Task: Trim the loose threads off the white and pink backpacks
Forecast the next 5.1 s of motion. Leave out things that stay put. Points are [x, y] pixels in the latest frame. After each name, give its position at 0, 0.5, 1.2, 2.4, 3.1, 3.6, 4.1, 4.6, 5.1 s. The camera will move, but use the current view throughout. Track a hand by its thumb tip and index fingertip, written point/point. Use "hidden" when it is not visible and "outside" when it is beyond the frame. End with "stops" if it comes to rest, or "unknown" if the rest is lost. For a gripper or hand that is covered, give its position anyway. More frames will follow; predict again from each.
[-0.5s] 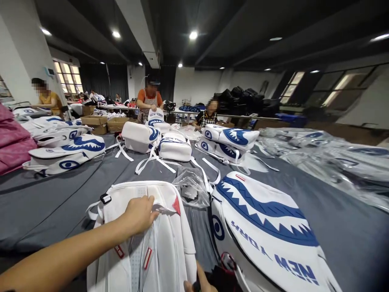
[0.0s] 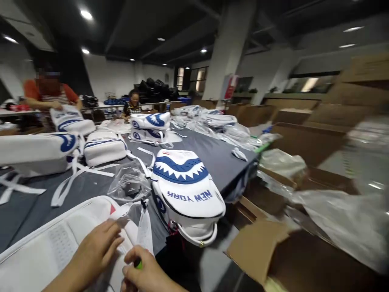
white backpack with red labels: [70, 251] [91, 237] [80, 273] outside [64, 276] [76, 289] [76, 270] [89, 277] [74, 265]
green thread-trimming tool: [138, 264] [146, 261] [155, 258] [130, 217] [127, 246] [116, 263] [121, 248] [134, 251] [145, 238]
left hand: [125, 235]/[126, 239] [117, 239]/[120, 238] [118, 227]/[106, 222] [119, 251]/[114, 242] [106, 245]/[102, 253] [119, 224]/[124, 191] [111, 236]/[124, 194] [110, 224]/[127, 195] [122, 242]/[118, 215]

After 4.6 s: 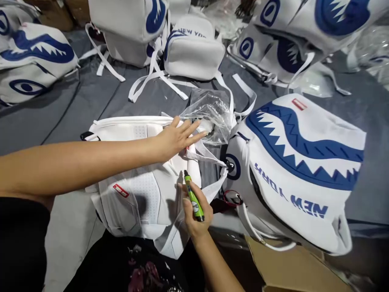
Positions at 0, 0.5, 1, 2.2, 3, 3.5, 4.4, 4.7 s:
white backpack with red labels: [146, 178] [139, 166] [135, 168] [133, 166] [133, 166] [133, 167] [169, 253] [158, 221]
green thread-trimming tool: [194, 197] [212, 196] [212, 187] [198, 178] [204, 184] [198, 182] [177, 273] [166, 245]
left hand: [172, 150]/[205, 132] [181, 176]/[190, 151] [174, 177]/[173, 178] [170, 173]/[170, 176] [170, 174]/[172, 176] [177, 180]/[174, 173] [138, 208]/[142, 205] [141, 181]/[168, 140]
right hand: [184, 197]/[189, 181] [199, 189]/[202, 179] [193, 177]/[194, 183] [183, 172]/[184, 178] [187, 175]/[187, 177] [191, 172]/[187, 177] [162, 251]/[155, 239] [155, 223]/[149, 223]

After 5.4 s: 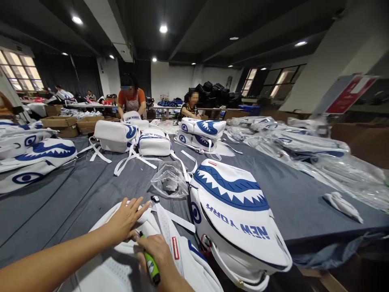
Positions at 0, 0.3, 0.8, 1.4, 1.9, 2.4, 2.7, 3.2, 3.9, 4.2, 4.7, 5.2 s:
white backpack with red labels: [137, 260] [131, 259] [123, 271] [131, 272] [126, 270] [127, 269] [125, 267] [122, 265] [121, 264] [121, 264] [129, 261] [138, 241]
green thread-trimming tool: [150, 261] [159, 220] [148, 220] [150, 214] [162, 228] [145, 229] [143, 233] [145, 234] [141, 234] [140, 233] [141, 239] [138, 237]
left hand: [136, 234]/[150, 204] [139, 230]/[148, 202] [134, 230]/[142, 199] [136, 227]/[142, 198] [139, 224]/[143, 200] [137, 220]/[141, 203] [137, 217]/[142, 202] [136, 215]/[140, 203] [136, 214]/[140, 203] [137, 215]/[141, 202] [137, 220]/[142, 200] [136, 215]/[145, 201]
right hand: [141, 255]/[136, 245] [152, 227]/[154, 206] [146, 229]/[146, 205] [144, 228]/[148, 205] [153, 225]/[155, 218] [142, 232]/[136, 231] [142, 233]/[134, 233] [143, 234]/[135, 234] [138, 235]/[134, 232] [136, 234]/[134, 231] [137, 236]/[138, 239] [137, 245]/[140, 236]

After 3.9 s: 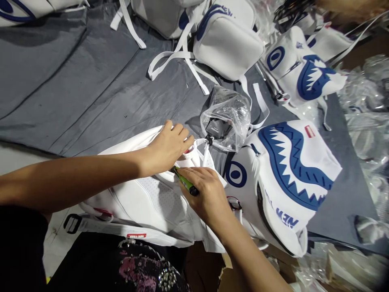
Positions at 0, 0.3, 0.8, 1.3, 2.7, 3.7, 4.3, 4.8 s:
white backpack with red labels: [152, 192] [152, 192] [161, 194] [175, 181] [173, 211] [170, 201] [164, 194] [165, 194]
green thread-trimming tool: [185, 182] [185, 181] [182, 185] [179, 181] [167, 192] [172, 178] [168, 176] [168, 174]
left hand: [178, 151]/[188, 138] [179, 152]/[189, 138] [176, 157]/[193, 137] [179, 153]/[196, 139] [166, 160]/[208, 140] [154, 158]/[180, 128] [152, 156]/[178, 127] [157, 157]/[179, 127]
right hand: [180, 180]/[174, 174] [178, 179]/[175, 173] [179, 181]/[177, 182] [176, 189]/[180, 180] [172, 191]/[166, 181] [167, 180]/[161, 167] [165, 177]/[159, 165] [166, 175]/[159, 163]

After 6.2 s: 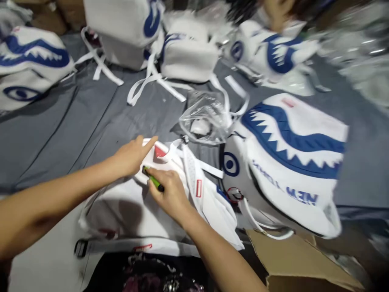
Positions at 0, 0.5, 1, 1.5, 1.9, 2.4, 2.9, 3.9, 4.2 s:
white backpack with red labels: [155, 203] [158, 200] [164, 195] [162, 196] [165, 209] [154, 251] [155, 216] [142, 213] [150, 224]
green thread-trimming tool: [154, 179] [231, 143] [217, 134] [215, 132] [223, 117] [197, 202] hidden hidden [209, 182]
small black tag card: hidden hidden hidden [206, 123] [207, 119] [162, 190] [151, 173] [129, 174] hidden
left hand: [139, 157]/[155, 138] [139, 155]/[155, 137] [141, 153]/[155, 135] [141, 153]/[155, 135] [153, 152]/[160, 133] [155, 188]/[160, 190] [124, 179]/[117, 160] [116, 182]/[118, 169] [113, 188]/[116, 178]
right hand: [148, 180]/[142, 172] [217, 142]/[212, 132] [202, 129]/[200, 128] [199, 130]/[197, 131] [212, 120]/[208, 120] [178, 193]/[167, 190] [165, 171]/[159, 170] [131, 179]/[131, 176] [173, 189]/[168, 188]

